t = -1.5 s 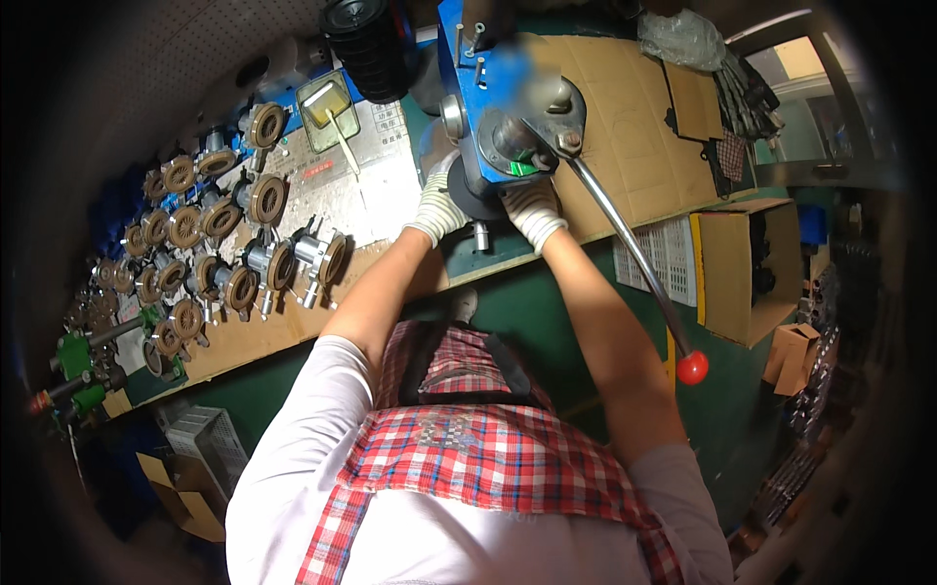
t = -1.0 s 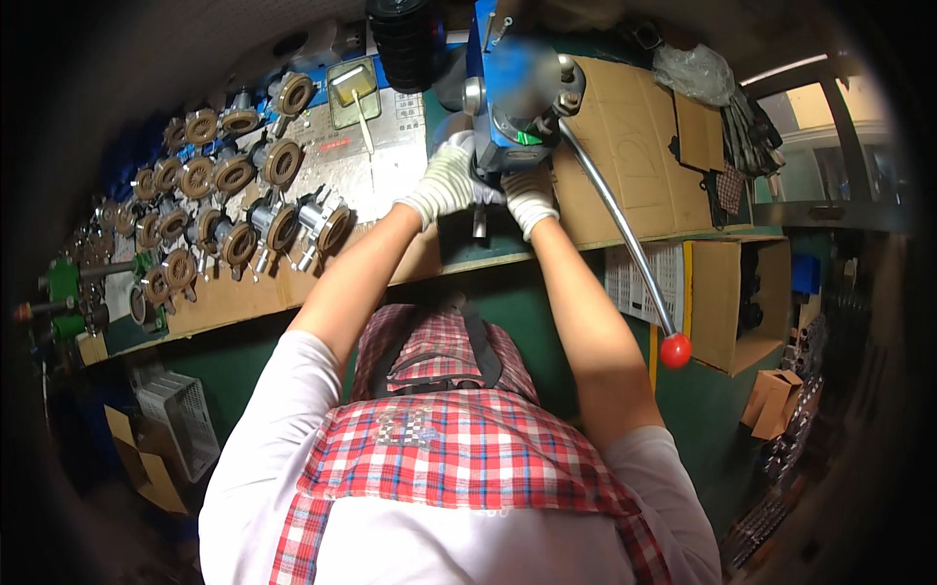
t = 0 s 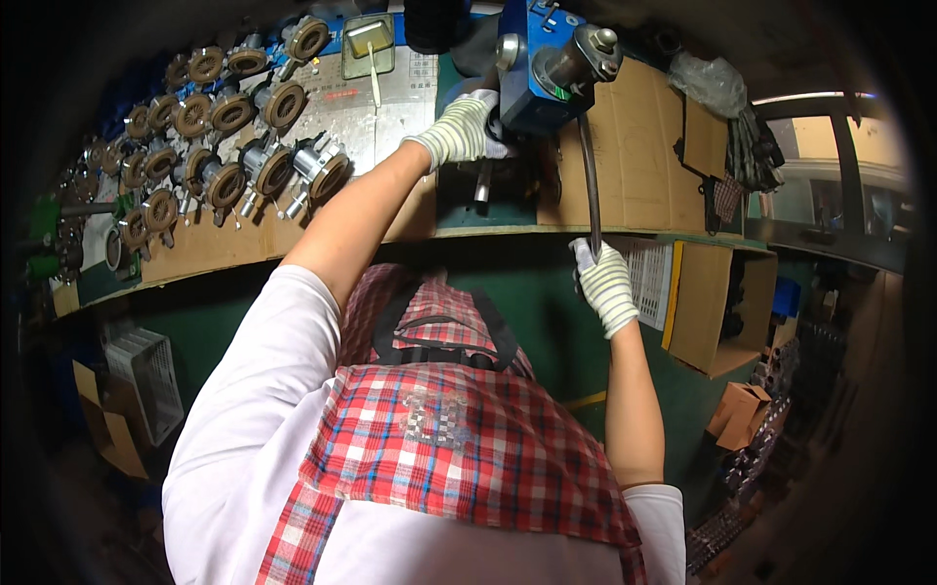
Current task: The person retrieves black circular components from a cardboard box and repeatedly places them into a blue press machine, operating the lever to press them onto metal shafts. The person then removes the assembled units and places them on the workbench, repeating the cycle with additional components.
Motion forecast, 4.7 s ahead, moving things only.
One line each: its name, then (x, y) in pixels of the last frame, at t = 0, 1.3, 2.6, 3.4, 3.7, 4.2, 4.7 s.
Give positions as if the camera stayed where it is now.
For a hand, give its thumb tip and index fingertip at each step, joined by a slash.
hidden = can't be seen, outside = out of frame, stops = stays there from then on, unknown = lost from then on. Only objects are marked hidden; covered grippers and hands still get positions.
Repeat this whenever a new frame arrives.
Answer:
press lever with red knob: (591, 183) (585, 184) (647, 200) stops
metal pump with black pulley: (488, 154) (497, 154) (188, 112) (646, 195) (647, 175) hidden hidden
metal pump body with tan cap: (319, 168) (319, 168) (319, 168) (325, 178) (326, 198) (393, 214) (403, 234)
left hand: (507, 152)/(498, 107) (488, 120)/(468, 122) (296, 125)/(336, 100) (345, 182)/(319, 153) (336, 215)/(329, 191) (359, 248)/(363, 223) (389, 213)/(395, 175)
right hand: (575, 241)/(573, 252) (580, 251)/(582, 237) (327, 217)/(342, 141) (653, 208)/(646, 209) (661, 207)/(650, 212) (419, 106)/(419, 94) (374, 95)/(393, 96)

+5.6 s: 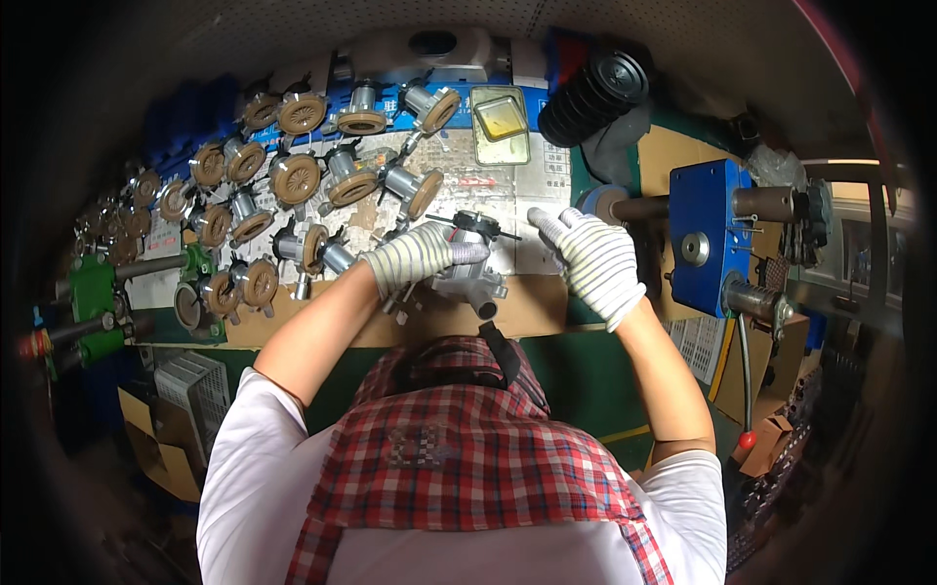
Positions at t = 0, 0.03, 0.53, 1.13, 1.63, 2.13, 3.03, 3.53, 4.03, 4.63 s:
press lever with red knob: (745, 373) (745, 373) (745, 373) (745, 373) (745, 373) (745, 373) (745, 373) (745, 373) (745, 373) (688, 301)
metal pump body with tan cap: (470, 263) (471, 263) (460, 255) (429, 264) (456, 237) (532, 256) (609, 285) (600, 277) (620, 285) (622, 288)
black round pulley: (619, 78) (619, 78) (619, 78) (619, 78) (625, 81) (613, 322) (628, 267) (615, 260) (638, 262) (640, 265)
small white brush: (530, 222) (531, 221) (510, 183) (512, 144) (515, 164) stops
left hand: (485, 252)/(476, 261) (484, 253)/(475, 263) (474, 247)/(477, 233) (439, 250)/(447, 239) (455, 235)/(466, 223) (555, 283)/(558, 238) (622, 277)/(621, 248) (597, 289)/(603, 220) (635, 275)/(631, 226) (638, 276)/(634, 231)
right hand: (556, 240)/(537, 216) (556, 235)/(539, 212) (534, 193)/(529, 203) (515, 155)/(531, 154) (597, 92)/(610, 77) (634, 286)/(622, 251) (632, 264)/(641, 244) (626, 247)/(630, 235) (738, 321)/(710, 319) (670, 336)/(669, 334)

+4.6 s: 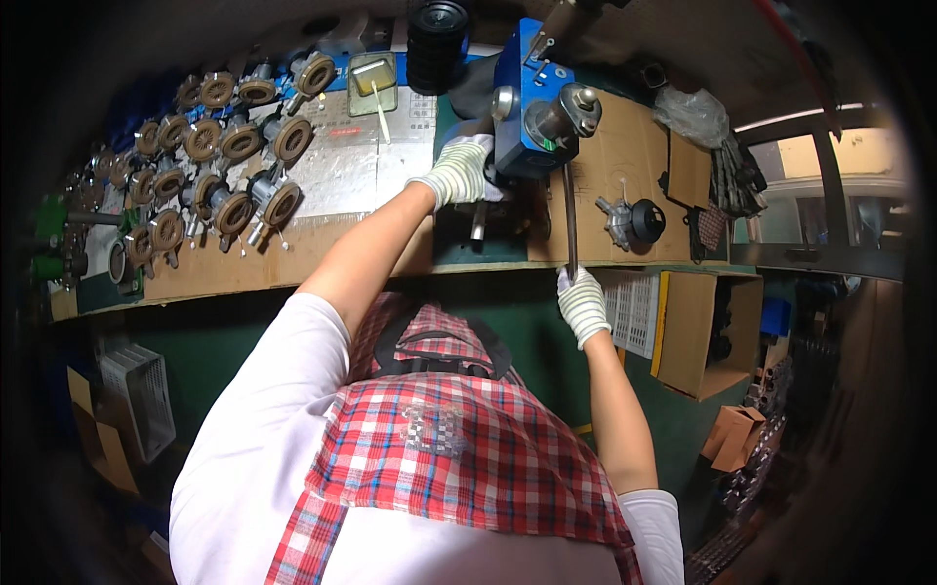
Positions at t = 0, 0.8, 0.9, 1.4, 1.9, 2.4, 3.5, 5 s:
press lever with red knob: (571, 219) (544, 206) (540, 205) (597, 223) (626, 240) stops
metal pump body with tan cap: (482, 208) (468, 209) (465, 207) (485, 197) (427, 231) (343, 150) (402, 191) (477, 254)
black round pulley: (495, 175) (469, 187) (466, 188) (452, 192) (434, 198) (379, 221) (422, 257) (461, 306)
left hand: (502, 195)/(494, 151) (450, 173)/(431, 164) (450, 175)/(433, 168) (486, 160)/(469, 151) (424, 192)/(411, 170) (293, 182)/(313, 184) (410, 207)/(417, 186) (469, 270)/(476, 237)
right hand: (561, 268)/(563, 270) (535, 235)/(543, 227) (532, 234)/(541, 224) (604, 295)/(608, 265) (478, 216)/(486, 211) (363, 229)/(371, 164) (416, 285)/(469, 224) (538, 290)/(544, 245)

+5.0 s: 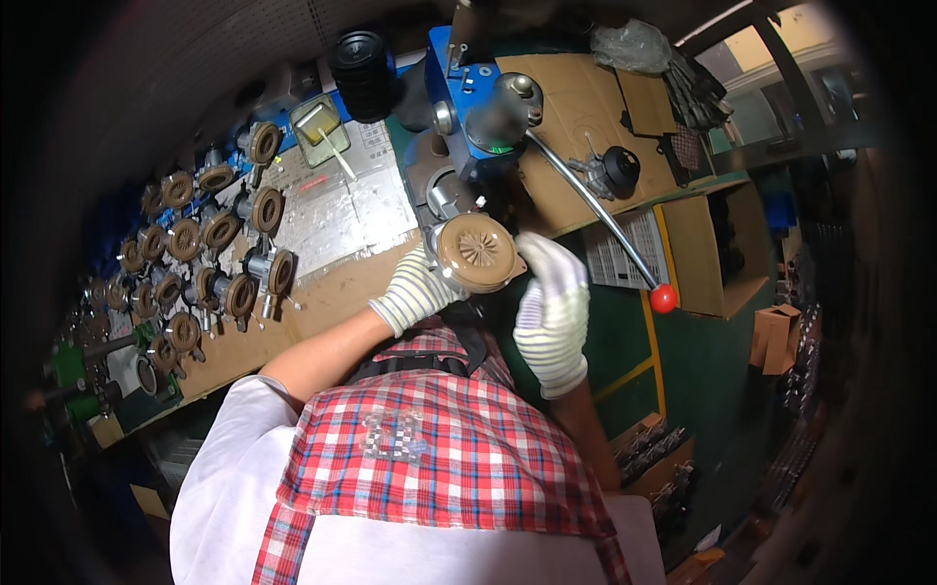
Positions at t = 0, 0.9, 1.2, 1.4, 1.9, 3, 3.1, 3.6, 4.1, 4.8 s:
metal pump body with tan cap: (474, 259) (576, 268) (578, 236) (589, 200) hidden hidden hidden hidden hidden hidden
metal pump body with tan cap: (271, 272) (271, 272) (271, 272) (271, 272) (280, 263) (321, 268) (320, 256) (258, 251) (265, 251) (224, 262)
black round pulley: (476, 307) (616, 292) (599, 219) (605, 185) hidden hidden hidden hidden hidden hidden
small white brush: (338, 155) (338, 155) (338, 155) (338, 155) (338, 155) (340, 180) (326, 179) (275, 204) (288, 202) (331, 142)
left hand: (471, 276)/(468, 243) (570, 251)/(571, 285) (471, 217)/(478, 237) (335, 258)/(339, 260) (300, 281)/(285, 264) (348, 280)/(329, 239) (345, 269)/(331, 242) (304, 257)/(308, 257) (302, 262)/(299, 268) (245, 271)/(258, 271)
right hand: (536, 281)/(528, 241) (584, 298)/(600, 277) (593, 222)/(598, 223) (607, 188)/(597, 189) (544, 251)/(541, 259) (344, 180)/(349, 186) (351, 194)/(355, 195) (334, 200)/(311, 189) (317, 193)/(321, 203) (334, 156)/(351, 146)

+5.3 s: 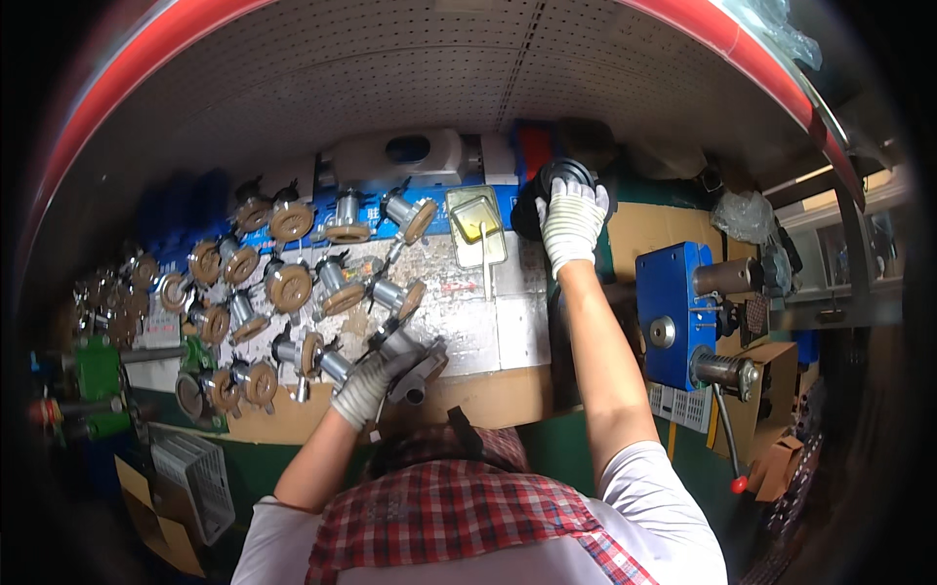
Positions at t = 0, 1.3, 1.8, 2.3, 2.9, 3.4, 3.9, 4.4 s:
press lever with red knob: (728, 431) (728, 431) (728, 431) (728, 431) (724, 426) (669, 367) (692, 395) (679, 380)
metal pump body with tan cap: (411, 366) (601, 409) (594, 372) (590, 362) (608, 374) (607, 374) (593, 360) (591, 361)
black round pulley: (567, 184) (613, 369) (598, 339) (594, 334) (615, 333) (614, 332) (597, 326) (594, 327)
left hand: (409, 368)/(419, 354) (586, 400)/(573, 380) (608, 320)/(619, 320) (584, 360)/(582, 304) (612, 352)/(606, 305) (611, 355)/(606, 300) (601, 342)/(589, 306) (598, 327)/(592, 303)
right hand: (545, 198)/(561, 183) (627, 346)/(612, 347) (604, 339)/(609, 329) (608, 336)/(615, 321) (735, 444)/(714, 424) (655, 403)/(655, 400) (676, 421)/(675, 432) (662, 408)/(659, 407)

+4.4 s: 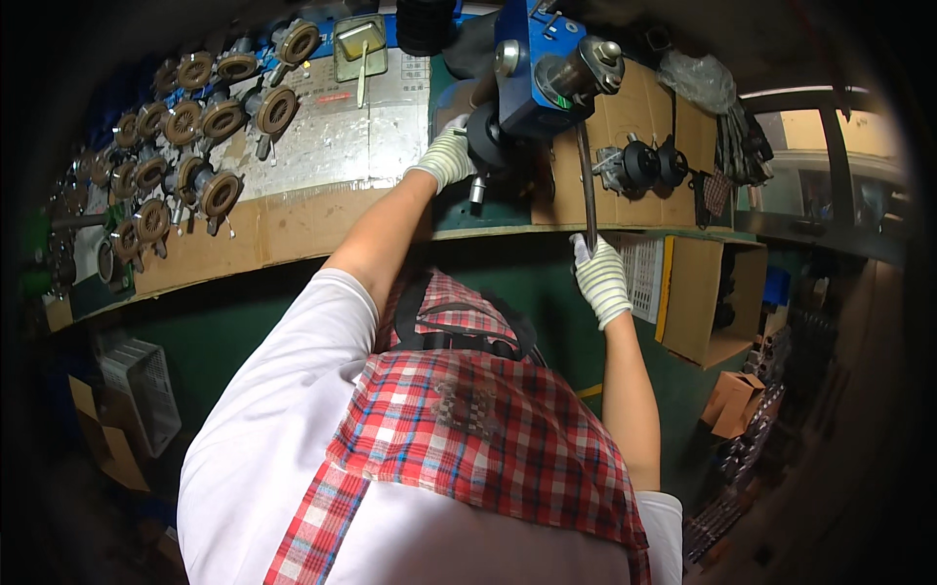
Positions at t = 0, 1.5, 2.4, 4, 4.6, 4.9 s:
press lever with red knob: (589, 186) (594, 183) (550, 182) (645, 206) stops
metal pump body with tan cap: (480, 171) (489, 170) (477, 178) (284, 110) (318, 142) (338, 150)
black round pulley: (490, 140) (497, 136) (479, 148) (292, 178) (334, 213) (361, 215)
left hand: (494, 140)/(493, 120) (491, 166)/(479, 122) (497, 159)/(491, 136) (282, 105)/(283, 89) (299, 172)/(336, 155) (346, 171)/(382, 153)
right hand: (577, 238)/(577, 243) (576, 234)/(573, 243) (537, 196)/(544, 188) (298, 199)/(333, 125) (360, 216)/(342, 185) (368, 252)/(329, 226)

